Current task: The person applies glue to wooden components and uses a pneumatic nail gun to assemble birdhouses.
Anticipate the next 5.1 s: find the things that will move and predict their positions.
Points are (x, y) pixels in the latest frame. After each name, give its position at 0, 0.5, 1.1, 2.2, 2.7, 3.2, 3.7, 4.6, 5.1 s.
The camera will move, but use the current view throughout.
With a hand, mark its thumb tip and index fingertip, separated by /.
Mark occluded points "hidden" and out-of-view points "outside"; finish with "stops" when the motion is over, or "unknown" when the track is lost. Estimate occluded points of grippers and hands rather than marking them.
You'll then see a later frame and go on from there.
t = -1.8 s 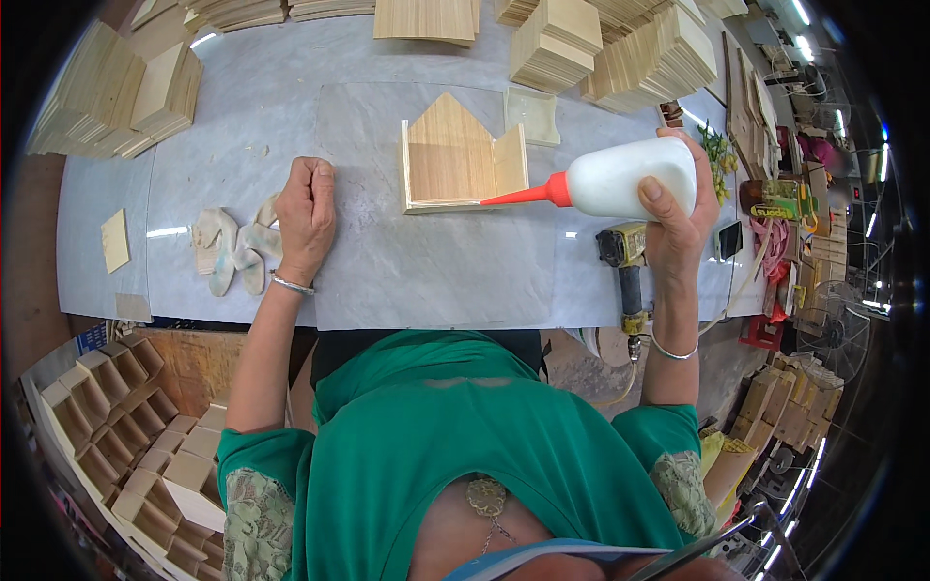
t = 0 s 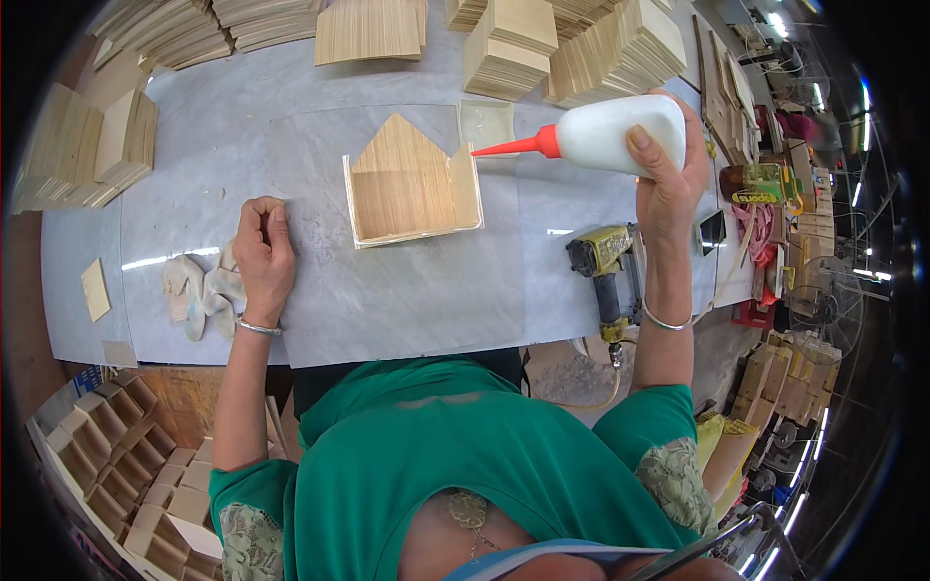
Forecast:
white glue bottle with red nozzle: (607, 137) (556, 169) (524, 188) (601, 162) (575, 154) stops
pentagonal wooden panel: (369, 26) (369, 26) (369, 26) (369, 26) (369, 26) (374, 30) (385, 49) (432, 135) (417, 146)
left hand: (277, 208)/(278, 210) (287, 203)/(286, 219) (292, 202)/(281, 235) (296, 205)/(283, 235) (232, 98)/(209, 107) (327, 66)/(330, 78) (341, 146)/(336, 138) (353, 202)/(358, 181) (374, 236)/(351, 188)
right hand: (631, 129)/(653, 96) (600, 155)/(611, 106) (559, 182)/(591, 111) (631, 153)/(622, 143) (599, 144)/(598, 144) (620, 181)/(621, 172) (421, 177)/(437, 132) (496, 184)/(490, 173) (488, 173)/(487, 159)

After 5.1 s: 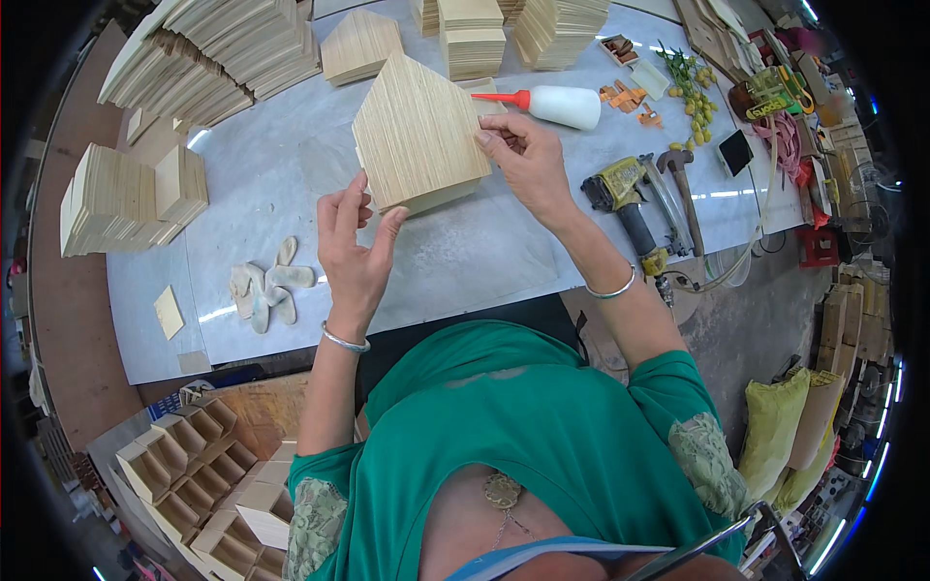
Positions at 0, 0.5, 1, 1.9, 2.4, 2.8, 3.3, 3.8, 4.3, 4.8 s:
pentagonal wooden panel: (418, 134) (415, 146) (414, 152) (412, 151) (419, 148) (415, 149) (413, 151) (413, 150) (422, 147) (424, 146)
yellow pneumatic nail gun: (626, 199) (626, 199) (626, 199) (626, 199) (626, 199) (626, 199) (626, 199) (625, 196) (642, 184) (552, 157)
left hand: (394, 208)/(366, 173) (394, 213)/(370, 185) (387, 214)/(369, 197) (378, 215)/(372, 201) (388, 219)/(373, 192) (387, 212)/(381, 193) (384, 211)/(380, 192) (385, 211)/(381, 191) (389, 209)/(386, 190) (391, 210)/(388, 189)
right hand: (478, 136)/(477, 127) (469, 144)/(472, 130) (491, 152)/(490, 138) (490, 183)/(488, 176) (497, 181)/(498, 178) (491, 182)/(492, 175) (491, 184)/(489, 177) (620, 231)/(637, 189) (646, 225)/(653, 209) (557, 215)/(573, 214)

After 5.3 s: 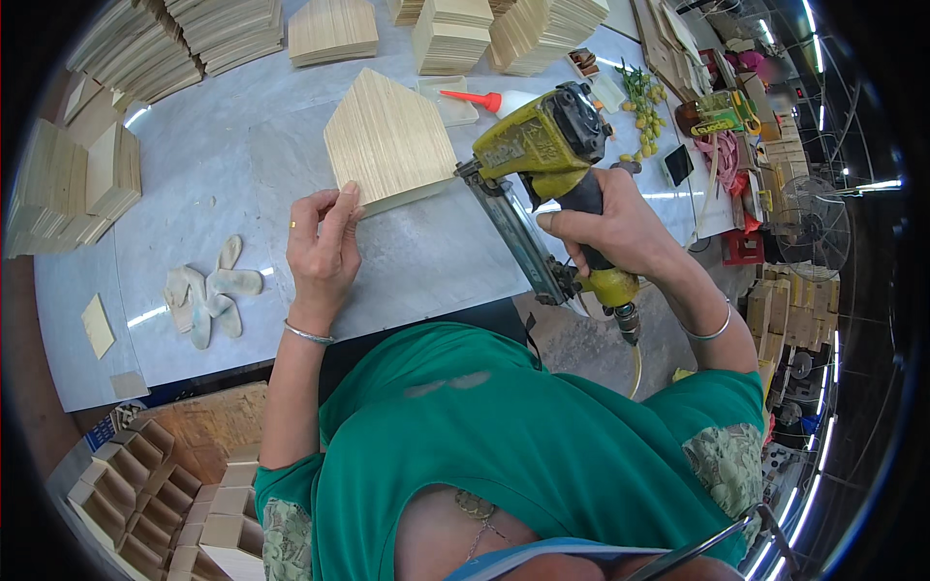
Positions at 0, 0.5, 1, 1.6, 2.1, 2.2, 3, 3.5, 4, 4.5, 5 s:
pentagonal wooden panel: (387, 139) (382, 139) (383, 135) (375, 132) (373, 130) (373, 127) (391, 149) (392, 149) (390, 151) (374, 123) (374, 123)
yellow pneumatic nail gun: (541, 163) (502, 168) (489, 169) (424, 188) (425, 187) (425, 189) (432, 102) (388, 85) (385, 82) (411, 126) (410, 131)
left hand: (353, 207)/(355, 183) (356, 208)/(355, 182) (362, 208)/(359, 180) (342, 232)/(352, 183) (342, 234)/(352, 182) (342, 233)/(350, 186) (359, 163)/(350, 150) (362, 164)/(347, 164) (368, 187)/(338, 180) (376, 199)/(337, 189) (377, 197)/(334, 184)
right hand: (546, 222)/(556, 226) (519, 234)/(521, 224) (508, 237)/(507, 223) (467, 254)/(494, 247) (465, 250)/(492, 237) (469, 249)/(492, 231) (470, 149)/(471, 128) (428, 122)/(436, 99) (430, 114)/(437, 89) (456, 161)/(450, 128) (455, 162)/(448, 132)

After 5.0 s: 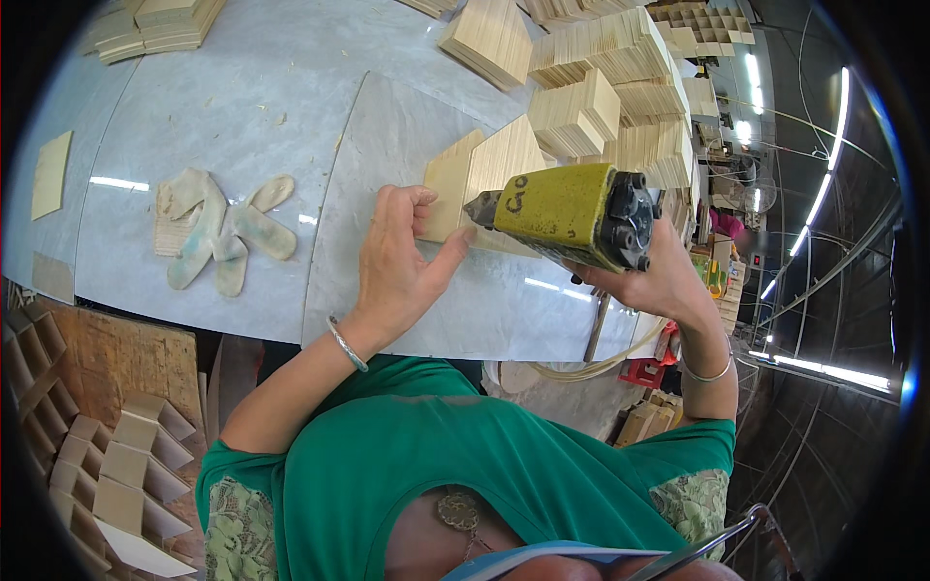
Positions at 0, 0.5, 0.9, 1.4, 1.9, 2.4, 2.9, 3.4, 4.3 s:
open wooden birdhouse body: (449, 183) (449, 183) (449, 183) (449, 183) (449, 183) (494, 228) (504, 251) (514, 261) (518, 253)
pentagonal wooden panel: (504, 168) (503, 180) (502, 189) (502, 189) (502, 189) (502, 189) (520, 213) (538, 215) (538, 214)
yellow pneumatic nail gun: (561, 216) (586, 240) (585, 242) (616, 286) (589, 298) (612, 308) stops
left hand: (467, 234)/(433, 196) (439, 193)/(466, 150) (420, 262)/(459, 212) (243, 246)/(257, 202) (227, 235)/(210, 218) (458, 186)/(434, 134) (455, 175)/(461, 121) (460, 254)/(490, 232) (466, 249)/(491, 229)
right hand: (581, 266)/(582, 235) (575, 283)/(581, 251) (571, 282)/(579, 251) (599, 302)/(604, 297) (567, 306)/(594, 292) (565, 262)/(567, 244) (507, 239)/(482, 229) (501, 238)/(486, 227) (551, 284)/(568, 268)

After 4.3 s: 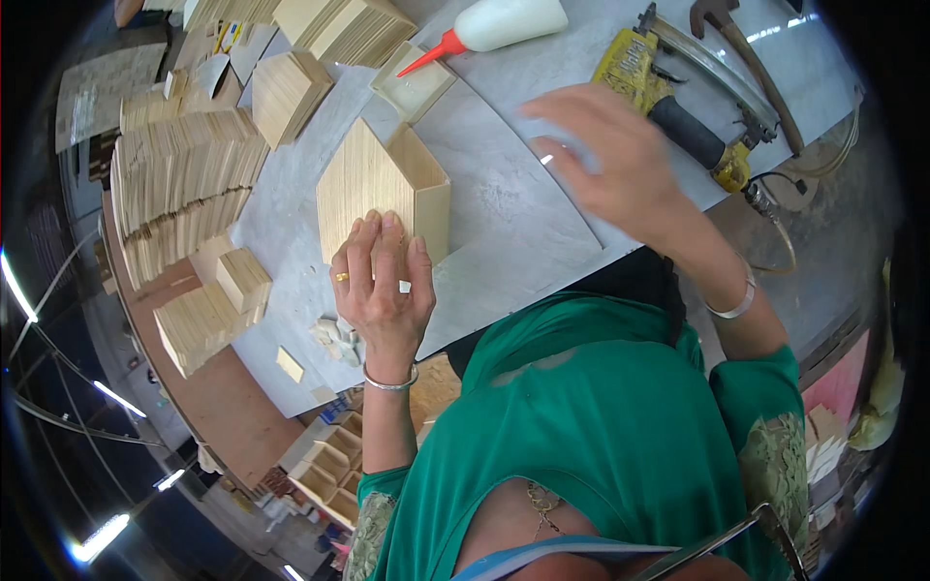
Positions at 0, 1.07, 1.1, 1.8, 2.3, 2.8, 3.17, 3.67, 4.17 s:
open wooden birdhouse body: (429, 203) hidden hidden hidden (395, 208) (388, 206) (383, 205) (417, 208) (344, 276)
pentagonal wooden panel: (363, 192) (360, 197) (359, 198) (357, 200) (359, 208) (360, 211) (354, 209) (401, 226) (327, 318)
yellow pneumatic nail gun: (657, 90) (409, 164) (404, 167) (411, 165) (415, 238) (411, 247) (480, 183) (668, 75) (637, 78)
left hand: (408, 241)/(393, 217) (428, 227)/(404, 205) (428, 227)/(404, 206) (422, 233)/(399, 212) (396, 241)/(389, 215) (398, 240)/(390, 216) (391, 244)/(385, 219) (402, 179)/(407, 147) (347, 332)/(338, 335)
right hand: (546, 147)/(535, 110) (444, 229)/(464, 165) (439, 230)/(456, 165) (460, 217)/(475, 161) (470, 288)/(492, 240) (470, 289)/(501, 241) (534, 242)/(563, 185) (693, 108)/(688, 44) (652, 111)/(657, 42)

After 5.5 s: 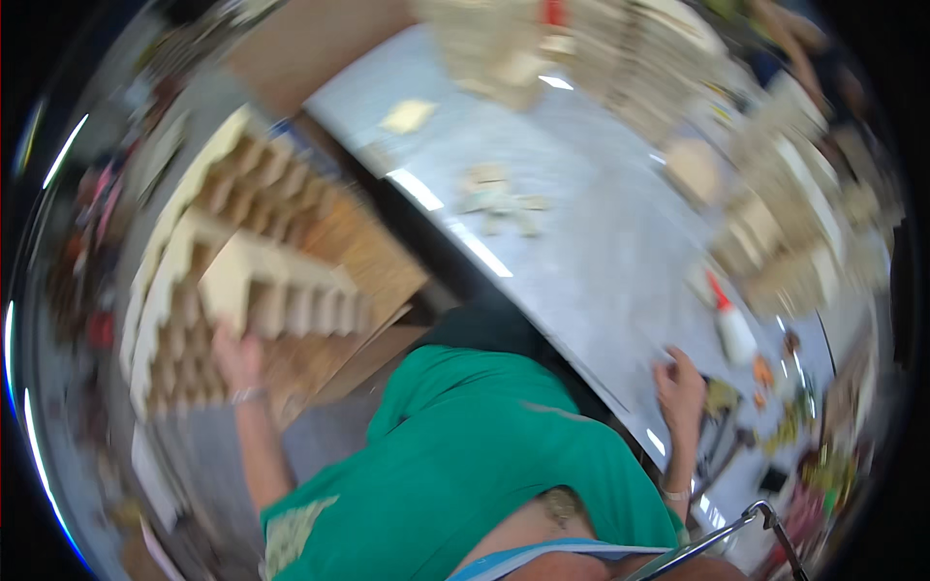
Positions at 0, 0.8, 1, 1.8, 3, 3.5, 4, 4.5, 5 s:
bunch of small rectangular wooden boards: (516, 76) (516, 76) (516, 76) (520, 82) (605, 169) (633, 259) (630, 262) (624, 268) (626, 271)
left hand: (235, 317)/(234, 308) (464, 134)/(460, 153) (490, 97)/(491, 114) (506, 93)/(503, 115) (588, 201)/(597, 168) (613, 284)/(621, 240) (612, 286)/(616, 242) (608, 292)/(617, 251) (609, 294)/(618, 251)
right hand: (657, 368)/(671, 352) (638, 415)/(652, 405) (639, 416)/(653, 407) (546, 73)/(566, 83) (618, 209)/(633, 169) (616, 290)/(671, 267) (618, 298)/(658, 278) (740, 338)/(758, 335) (750, 350)/(773, 339)

